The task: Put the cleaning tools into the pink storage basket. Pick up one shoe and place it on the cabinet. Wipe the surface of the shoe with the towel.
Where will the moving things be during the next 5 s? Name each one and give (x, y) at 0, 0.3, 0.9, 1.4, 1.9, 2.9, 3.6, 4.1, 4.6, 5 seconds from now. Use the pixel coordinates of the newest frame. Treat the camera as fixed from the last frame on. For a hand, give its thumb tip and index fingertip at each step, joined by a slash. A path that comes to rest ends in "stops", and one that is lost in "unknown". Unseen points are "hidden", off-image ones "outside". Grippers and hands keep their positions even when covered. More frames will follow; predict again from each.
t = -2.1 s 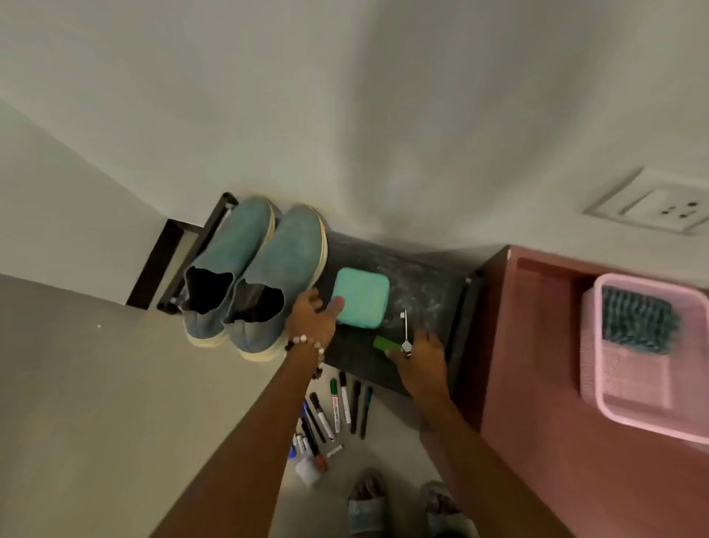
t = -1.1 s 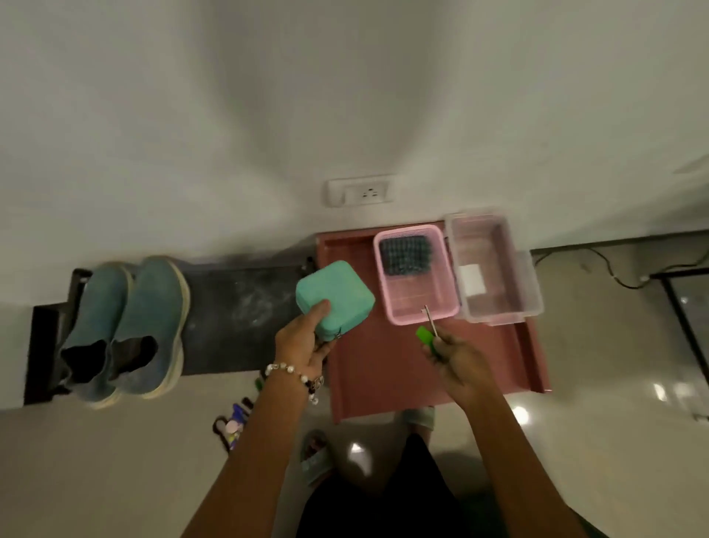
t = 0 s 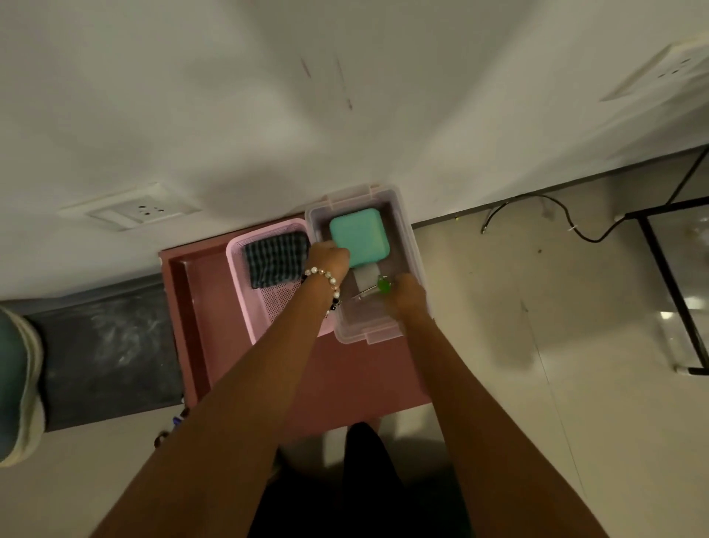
key with green tag: (380, 286) (396, 289) stops
teal slip-on shoe: (18, 383) (18, 383) (18, 383) outside outside outside outside stops
blue checked towel: (276, 258) (276, 258) (276, 258) (276, 258) (276, 258) (276, 258) (276, 258) (260, 264) (210, 444) outside
left hand: (340, 260)/(348, 258) (299, 293)/(301, 284) outside outside outside (243, 479)/(231, 486) (169, 428)/(177, 425) (178, 381)/(185, 381) (181, 447)/(190, 439) outside
right hand: (382, 291)/(385, 285) (373, 322)/(362, 312) (78, 429)/(78, 432) (10, 415)/(25, 403) (35, 417)/(80, 388) (357, 434)/(376, 421) (290, 366)/(290, 360) (273, 278)/(270, 263) (225, 479)/(214, 461) outside

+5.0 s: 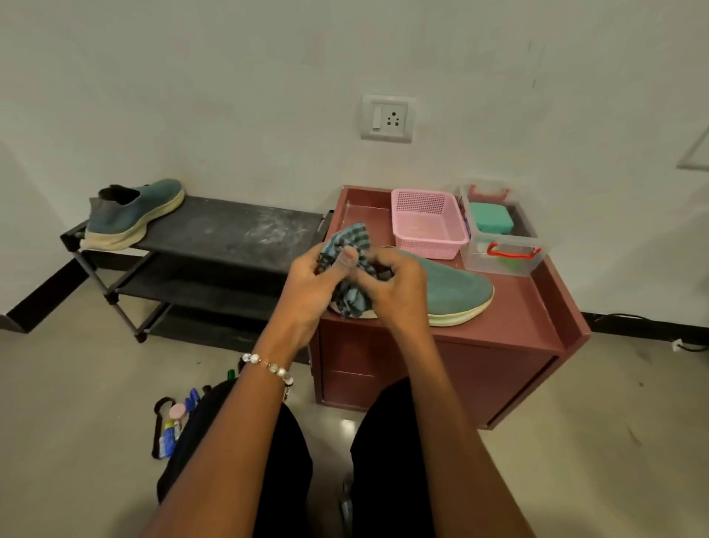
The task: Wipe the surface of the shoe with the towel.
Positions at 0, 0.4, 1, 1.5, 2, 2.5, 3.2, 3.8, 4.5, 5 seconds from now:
teal slip-on shoe: (434, 291) (434, 291) (434, 291) (434, 291) (434, 291) (434, 291) (434, 291) (418, 287) (376, 279) (410, 277)
blue checked towel: (349, 270) (360, 263) (357, 263) (378, 255) (337, 245) (345, 297) (439, 302) (361, 281) (412, 292) (354, 297)
left hand: (352, 246)/(359, 247) (322, 244)/(324, 234) (297, 199)/(316, 210) (376, 288)/(356, 220) (259, 217)/(298, 223) (317, 204)/(340, 213) (333, 253)/(333, 241) (340, 258)/(338, 252) (349, 259)/(341, 267) (345, 256)/(338, 267)
right hand: (341, 267)/(350, 264) (408, 244)/(396, 241) (377, 266)/(367, 233) (391, 242)/(377, 241) (389, 246)/(380, 241) (355, 260)/(343, 253) (450, 264)/(454, 263) (346, 293)/(347, 271) (433, 275)/(452, 259) (353, 315)/(342, 293)

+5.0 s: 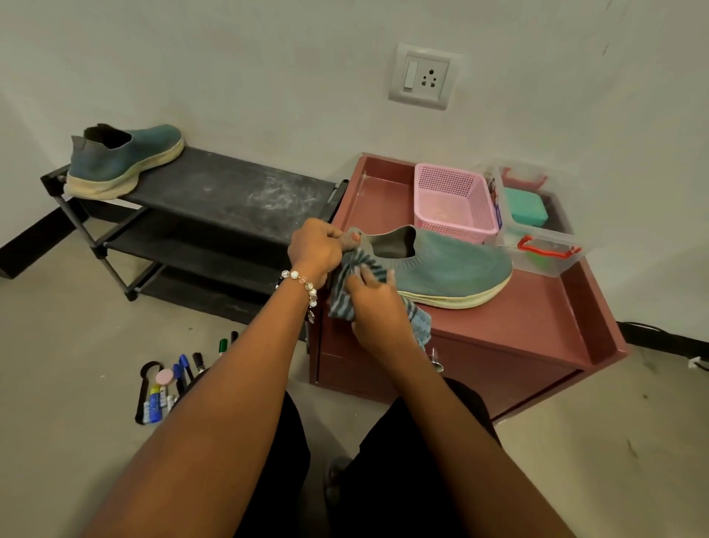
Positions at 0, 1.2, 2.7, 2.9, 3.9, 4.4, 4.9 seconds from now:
teal slip-on shoe: (432, 267) (432, 267) (430, 268) (435, 268) (491, 265) (430, 265) (425, 261)
blue checked towel: (366, 283) (374, 284) (361, 277) (376, 313) (418, 294) (366, 294) (351, 300)
left hand: (359, 235)/(350, 246) (359, 243)/(346, 260) (360, 245)/(345, 258) (363, 244)/(347, 254) (395, 265)/(398, 265) (362, 250)/(359, 243) (367, 251)/(346, 251)
right hand: (363, 304)/(352, 276) (353, 314)/(351, 263) (361, 303)/(364, 259) (390, 287)/(371, 267) (440, 240)/(410, 239) (374, 301)/(377, 273) (366, 316)/(362, 285)

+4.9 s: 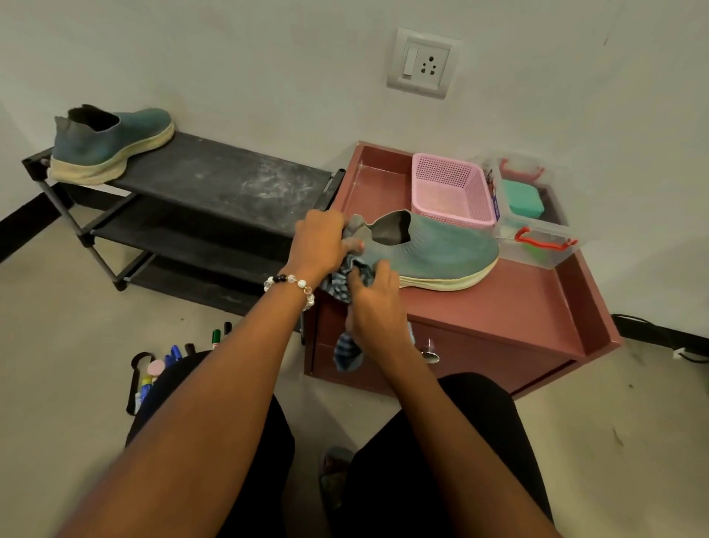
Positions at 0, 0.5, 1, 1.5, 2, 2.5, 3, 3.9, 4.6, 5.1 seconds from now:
teal slip-on shoe: (424, 252) (424, 252) (422, 253) (426, 257) (426, 254) (424, 255) (427, 254) (401, 246) (425, 254) (423, 254)
blue checked towel: (349, 291) (357, 280) (348, 282) (362, 280) (361, 276) (354, 280) (360, 284) (404, 283) (368, 276) (378, 269)
right hand: (364, 307)/(360, 275) (375, 298)/(369, 269) (363, 311)/(364, 292) (382, 302)/(379, 275) (378, 287)/(372, 267) (374, 301)/(370, 284) (372, 289)/(365, 274) (433, 234)/(430, 233) (380, 298)/(375, 259) (379, 309)/(386, 257)

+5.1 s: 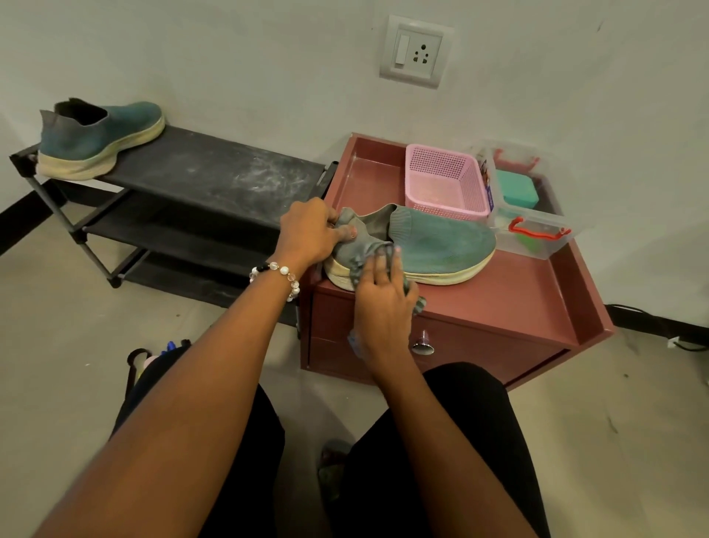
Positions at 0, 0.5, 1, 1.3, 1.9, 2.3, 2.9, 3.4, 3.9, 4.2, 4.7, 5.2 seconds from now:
blue checked towel: (371, 261) (368, 256) (352, 263) (360, 252) (376, 268) (385, 301) (397, 308) (384, 251) (414, 243) (363, 271) (350, 275) (346, 279)
left hand: (356, 229)/(339, 235) (356, 229)/(339, 236) (355, 227)/(342, 234) (355, 229)/(336, 240) (356, 230)/(338, 236) (356, 229)/(339, 238) (359, 242)/(344, 238) (363, 226)/(343, 237) (353, 227)/(329, 240) stops
right hand: (372, 300)/(379, 248) (368, 286)/(373, 247) (353, 277)/(357, 253) (362, 272)/(364, 246) (386, 281)/(378, 269) (395, 290)/(383, 274) (430, 272)/(406, 261) (384, 290)/(384, 235) (410, 268)/(407, 232) (368, 277)/(352, 244) (348, 329)/(340, 261) (352, 299)/(337, 257)

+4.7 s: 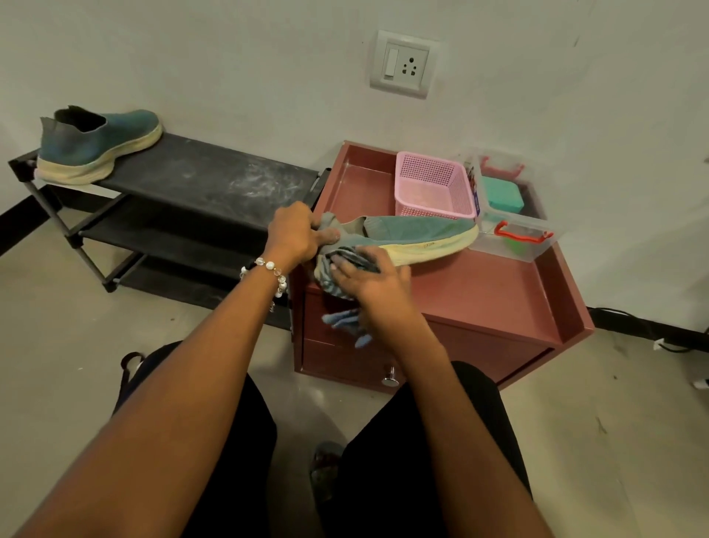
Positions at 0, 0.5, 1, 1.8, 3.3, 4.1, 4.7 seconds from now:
teal slip-on shoe: (399, 241) (399, 240) (396, 241) (398, 238) (397, 258) (412, 256) (414, 252)
blue checked towel: (340, 275) (336, 279) (332, 277) (378, 253) (434, 279) (363, 278) (377, 302)
left hand: (339, 232)/(316, 246) (338, 232)/(316, 244) (338, 233)/(317, 245) (340, 232)/(321, 242) (363, 243)/(335, 239) (345, 236)/(335, 243) (338, 230)/(330, 236)
right hand: (338, 327)/(330, 262) (342, 298)/(328, 258) (328, 299)/(327, 261) (384, 278)/(378, 241) (445, 249)/(445, 234) (373, 290)/(362, 266) (388, 281)/(374, 270)

